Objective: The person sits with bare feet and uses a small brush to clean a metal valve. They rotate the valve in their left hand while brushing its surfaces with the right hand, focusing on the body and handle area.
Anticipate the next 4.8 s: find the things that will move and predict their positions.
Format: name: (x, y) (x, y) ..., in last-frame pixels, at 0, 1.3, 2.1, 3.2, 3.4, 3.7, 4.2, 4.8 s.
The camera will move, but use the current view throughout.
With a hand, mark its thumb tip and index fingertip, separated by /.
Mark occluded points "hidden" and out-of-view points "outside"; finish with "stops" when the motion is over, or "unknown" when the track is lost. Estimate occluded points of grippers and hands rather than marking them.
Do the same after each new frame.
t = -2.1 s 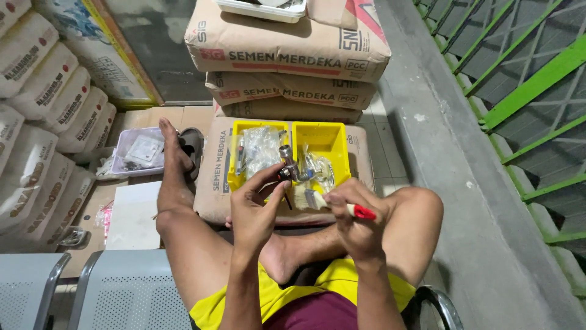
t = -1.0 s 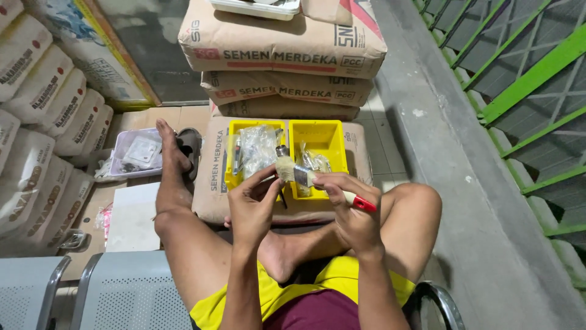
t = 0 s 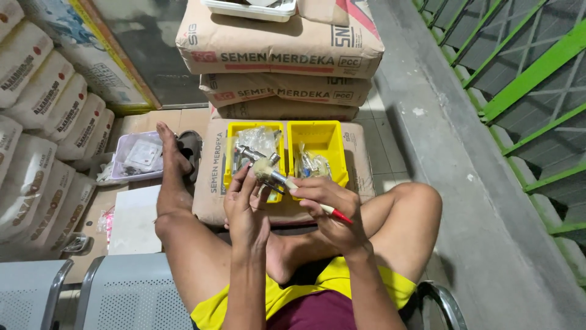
paintbrush with red-tipped handle: (300, 192) (306, 198) (304, 191) (319, 186) (326, 188) (324, 183) (315, 178) (322, 189)
right hand: (299, 199)/(288, 194) (308, 208)/(295, 206) (318, 201)/(299, 196) (338, 171)/(317, 184) (353, 171)/(332, 186) (353, 171)/(334, 183) (342, 172)/(323, 181) (338, 197)/(322, 195)

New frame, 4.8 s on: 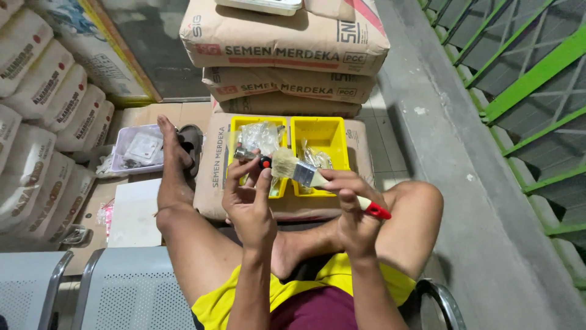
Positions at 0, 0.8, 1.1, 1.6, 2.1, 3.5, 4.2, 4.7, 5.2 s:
chrome faucet valve with black lever: (262, 161) (265, 161) (256, 168) (260, 163) (257, 164) (268, 162) (293, 169) (284, 161) (287, 169)
paintbrush with red-tipped handle: (329, 184) (331, 184) (332, 186) (315, 186) (313, 183) (327, 180) (323, 184) (333, 182) (331, 186)
left hand: (267, 170)/(256, 160) (273, 172)/(254, 155) (268, 170)/(245, 149) (257, 167)/(239, 156) (251, 164)/(234, 155) (270, 170)/(258, 162) (288, 183)/(295, 179) (272, 175)/(279, 166) (284, 178)/(279, 171)
right hand: (345, 192)/(328, 190) (346, 189)/(327, 190) (349, 187)/(328, 192) (318, 197)/(306, 191) (312, 197)/(300, 185) (331, 184)/(319, 184) (322, 189)/(313, 188) (337, 179)/(325, 191) (332, 183)/(320, 192)

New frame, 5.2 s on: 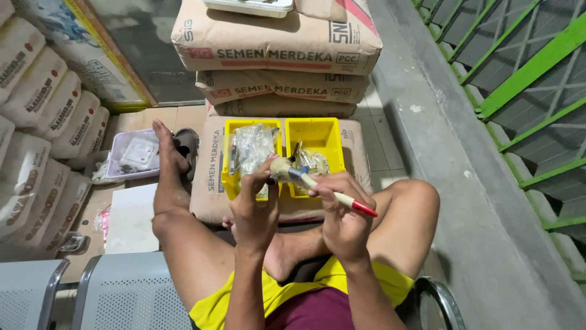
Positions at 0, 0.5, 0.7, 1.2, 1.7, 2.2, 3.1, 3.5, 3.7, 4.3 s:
chrome faucet valve with black lever: (279, 171) (274, 172) (259, 172) (252, 172) (255, 170) (255, 168) (269, 169) (273, 174) (279, 174) (269, 173)
paintbrush with red-tipped handle: (321, 188) (328, 190) (321, 188) (306, 198) (290, 204) (303, 194) (332, 176) (334, 180) (338, 179) (320, 188)
left hand: (276, 181)/(270, 173) (273, 181)/(265, 174) (252, 179)/(231, 171) (237, 175)/(222, 167) (246, 176)/(232, 163) (244, 171)/(229, 160) (263, 177)/(259, 160) (267, 180)/(265, 159) (274, 182)/(277, 161) (265, 181)/(265, 157)
right hand: (322, 185)/(311, 194) (333, 190)/(321, 196) (320, 195)/(313, 196) (306, 208)/(296, 205) (287, 222)/(280, 213) (299, 204)/(293, 201) (341, 168)/(326, 178) (341, 171)/(328, 181) (347, 170)/(331, 180) (337, 184)/(320, 191)

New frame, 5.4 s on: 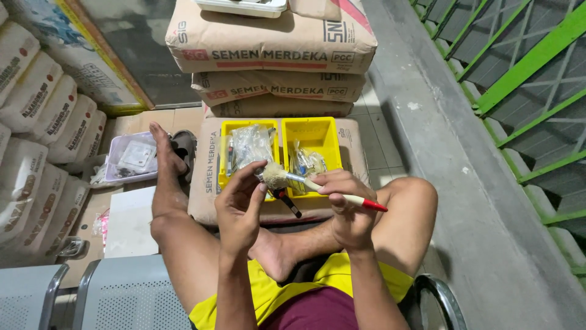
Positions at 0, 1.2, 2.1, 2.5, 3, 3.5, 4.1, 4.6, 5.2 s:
chrome faucet valve with black lever: (274, 187) (272, 188) (269, 188) (261, 189) (271, 190) (270, 191) (265, 190) (269, 189) (262, 186)
right hand: (337, 198)/(320, 195) (340, 190)/(324, 195) (354, 188)/(335, 194) (340, 186)/(327, 198) (342, 185)/(329, 197) (344, 187)/(331, 196) (337, 187)/(325, 199) stops

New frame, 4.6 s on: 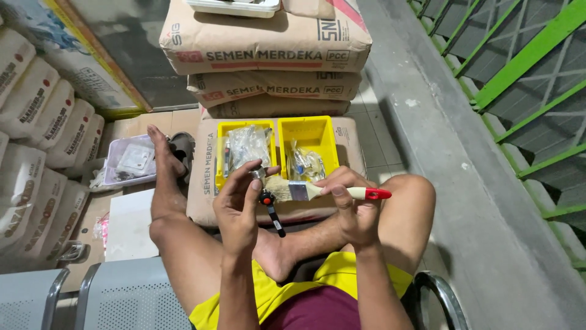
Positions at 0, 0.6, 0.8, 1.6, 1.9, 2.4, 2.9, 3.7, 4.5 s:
chrome faucet valve with black lever: (265, 190) (258, 187) (265, 190) (267, 190) (266, 190) (256, 188) (251, 188) (253, 188) (258, 190)
left hand: (259, 181)/(259, 161) (249, 178)/(249, 158) (255, 180)/(255, 160) (261, 181)/(262, 160) (254, 181)/(253, 161) (249, 179)/(249, 159) (240, 179)/(239, 161) (242, 179)/(242, 161) (250, 181)/(250, 162)
right hand: (337, 186)/(325, 197) (333, 186)/(322, 197) (335, 184)/(322, 194) (338, 185)/(325, 196) (337, 184)/(324, 194) (326, 185)/(316, 198) (325, 187)/(314, 201) (329, 186)/(317, 197) (332, 186)/(320, 199)

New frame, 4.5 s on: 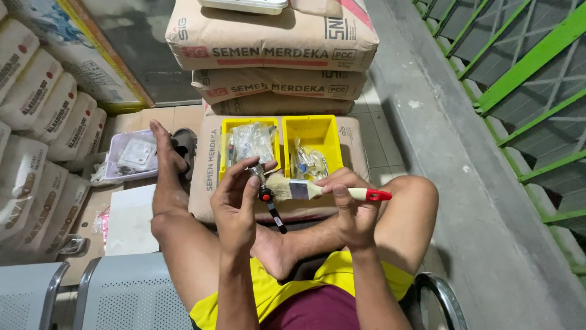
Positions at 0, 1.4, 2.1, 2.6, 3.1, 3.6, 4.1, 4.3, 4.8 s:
chrome faucet valve with black lever: (264, 187) (256, 184) (266, 188) (257, 185) (263, 188) (267, 191) (271, 194) (274, 195) (263, 188)
left hand: (256, 177)/(257, 158) (247, 174)/(246, 156) (259, 176)/(260, 157) (247, 176)/(248, 157) (257, 176)/(258, 157) (262, 178)/(264, 160) (265, 183)/(267, 164) (267, 181)/(271, 161) (257, 176)/(258, 157)

